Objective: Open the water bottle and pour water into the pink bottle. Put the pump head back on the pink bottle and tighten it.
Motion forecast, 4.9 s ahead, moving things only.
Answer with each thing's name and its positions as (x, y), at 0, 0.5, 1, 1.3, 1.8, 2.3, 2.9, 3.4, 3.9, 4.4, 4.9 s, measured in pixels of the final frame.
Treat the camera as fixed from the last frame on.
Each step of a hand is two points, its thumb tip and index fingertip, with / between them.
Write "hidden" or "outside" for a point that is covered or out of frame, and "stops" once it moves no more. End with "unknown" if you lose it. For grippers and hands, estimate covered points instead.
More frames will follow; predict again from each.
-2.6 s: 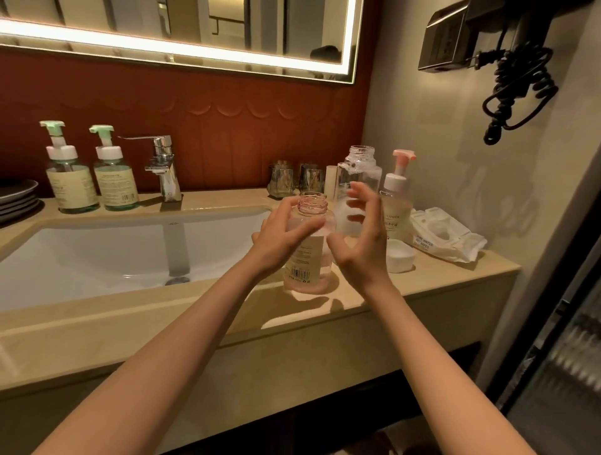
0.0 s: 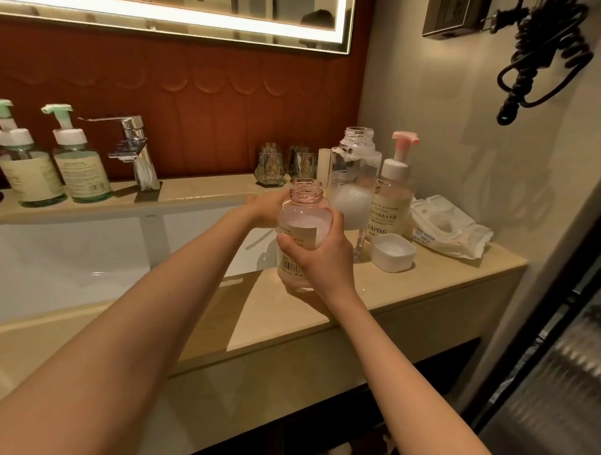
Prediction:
pink soap bottle: (304, 239) (304, 239) (296, 238) (295, 237) (291, 237) (276, 232) (272, 235) stops
pink and white pump head: hidden (261, 126) (239, 75) (269, 109) (284, 158) (262, 155) (271, 176) (271, 180) (269, 180) stops
left hand: (298, 218)/(297, 203) (268, 128)/(249, 118) (246, 76)/(220, 68) (283, 120)/(256, 96) (301, 175)/(287, 153) (278, 152)/(266, 146) (292, 191)/(281, 156) (272, 194)/(274, 150) (273, 192)/(263, 147) (271, 188)/(264, 165) (297, 188)/(257, 172)
right hand: (279, 234)/(319, 201) (278, 235)/(318, 204) (269, 234)/(310, 201) (269, 233)/(310, 201) (266, 231)/(306, 199) (251, 228)/(290, 195) (249, 231)/(286, 196) (248, 230)/(286, 196) (245, 233)/(282, 197) stops

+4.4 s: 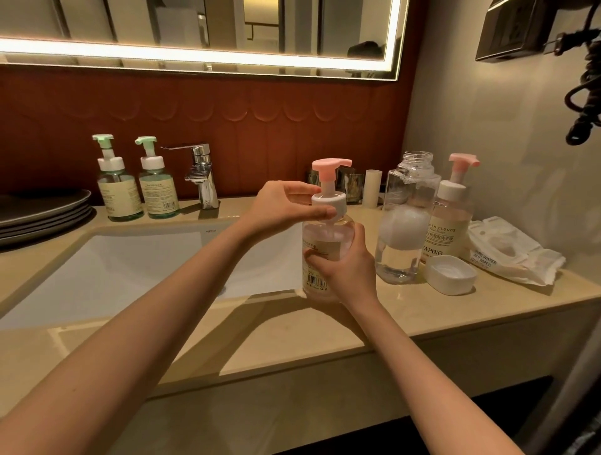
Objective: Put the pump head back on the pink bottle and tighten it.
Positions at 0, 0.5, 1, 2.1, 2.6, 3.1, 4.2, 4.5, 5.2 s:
pink soap bottle: (327, 255) (326, 253) (326, 255) (319, 266) (318, 267) (326, 269) (285, 211) (273, 194) (247, 191)
pink and white pump head: (329, 200) (328, 198) (329, 200) (326, 201) (320, 200) (324, 197) (293, 158) (270, 149) (244, 159)
left hand: (333, 209)/(323, 187) (357, 208)/(318, 194) (344, 212)/(342, 193) (322, 223)/(339, 196) (336, 221)/(345, 194) (346, 216)/(341, 201) (294, 187)/(276, 177) (274, 171)/(257, 172) (239, 180)/(233, 175)
right hand: (304, 251)/(339, 218) (304, 252)/(341, 217) (304, 253)/(338, 216) (311, 263)/(311, 224) (311, 261)/(309, 222) (323, 261)/(296, 245) (272, 211)/(291, 189) (258, 194)/(283, 175) (236, 191)/(253, 178)

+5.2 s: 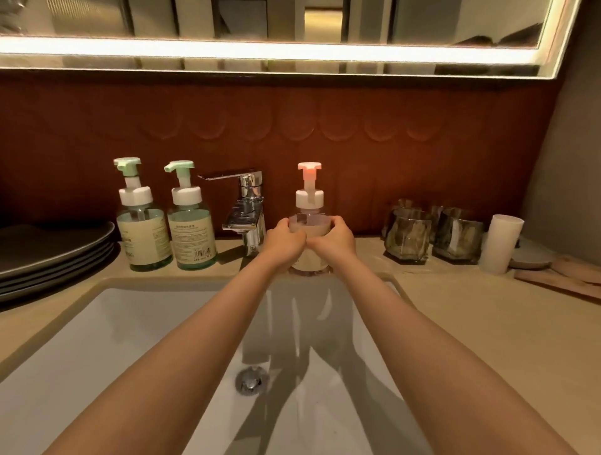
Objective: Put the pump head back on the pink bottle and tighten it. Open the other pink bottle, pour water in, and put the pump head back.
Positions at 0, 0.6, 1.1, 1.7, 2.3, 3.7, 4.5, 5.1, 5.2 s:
pink soap bottle: outside outside outside outside outside outside outside (390, 438) (401, 434)
pink and white pump head: outside outside outside outside outside (343, 284) (326, 348) (377, 331) (403, 342)
left hand: (300, 225)/(291, 216) (285, 242)/(283, 223) (345, 231)/(359, 201) outside outside (414, 387)/(356, 274) outside/(323, 307) (426, 346)/(349, 280) (426, 364)/(385, 286)
right hand: (293, 239)/(318, 219) (296, 251)/(330, 221) (374, 213)/(386, 187) outside outside (278, 269)/(294, 270) outside/(317, 313) (350, 435)/(392, 308) (362, 420)/(407, 308)

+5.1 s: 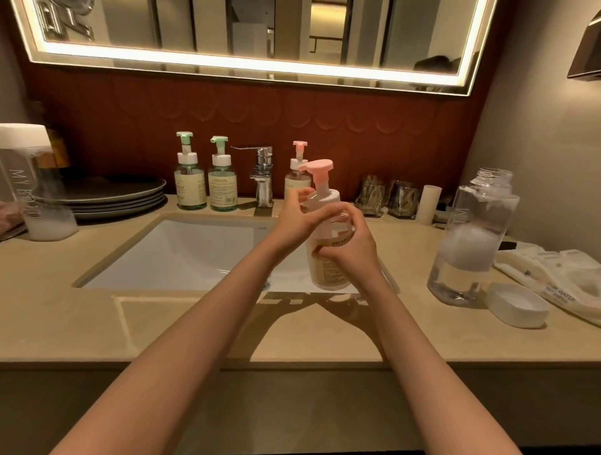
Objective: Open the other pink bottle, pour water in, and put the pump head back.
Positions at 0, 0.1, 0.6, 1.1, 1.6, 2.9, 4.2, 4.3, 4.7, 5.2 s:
pink soap bottle: (329, 250) (334, 252) (340, 255) (346, 253) (339, 253) (343, 273) (351, 275) (360, 276) (404, 279) (420, 279)
pink and white pump head: (323, 197) (332, 202) (341, 203) (345, 205) (277, 131) (286, 290) (270, 300) stops
left hand: (342, 206)/(318, 191) (343, 215)/(333, 194) (344, 197)/(337, 188) (362, 219)/(348, 190) (298, 136)/(265, 122) (293, 317)/(278, 279) (330, 307)/(323, 226) (352, 306)/(338, 212) (420, 297)/(391, 212) (454, 276)/(415, 225)
right hand: (313, 250)/(336, 203) (319, 248)/(343, 206) (321, 247)/(351, 207) (331, 250)/(358, 208) (321, 256)/(349, 211) (321, 263)/(361, 221) (329, 272)/(371, 224) (338, 272)/(376, 224) (390, 269)/(413, 229) (470, 234)/(466, 222)

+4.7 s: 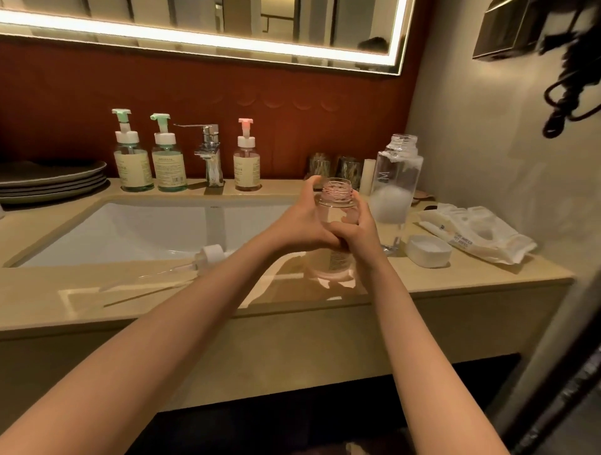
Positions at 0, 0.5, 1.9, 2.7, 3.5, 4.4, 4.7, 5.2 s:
pink soap bottle: (333, 233) (347, 233) (355, 227) stops
clear water bottle: (393, 195) (393, 195) (447, 190) (451, 179) (450, 174) stops
left hand: (346, 246)/(322, 176) (375, 227)/(346, 189) (380, 222)/(348, 185) stops
right hand: (320, 224)/(344, 191) (383, 189)/(384, 181) (421, 200)/(418, 153) (426, 191)/(418, 141) stops

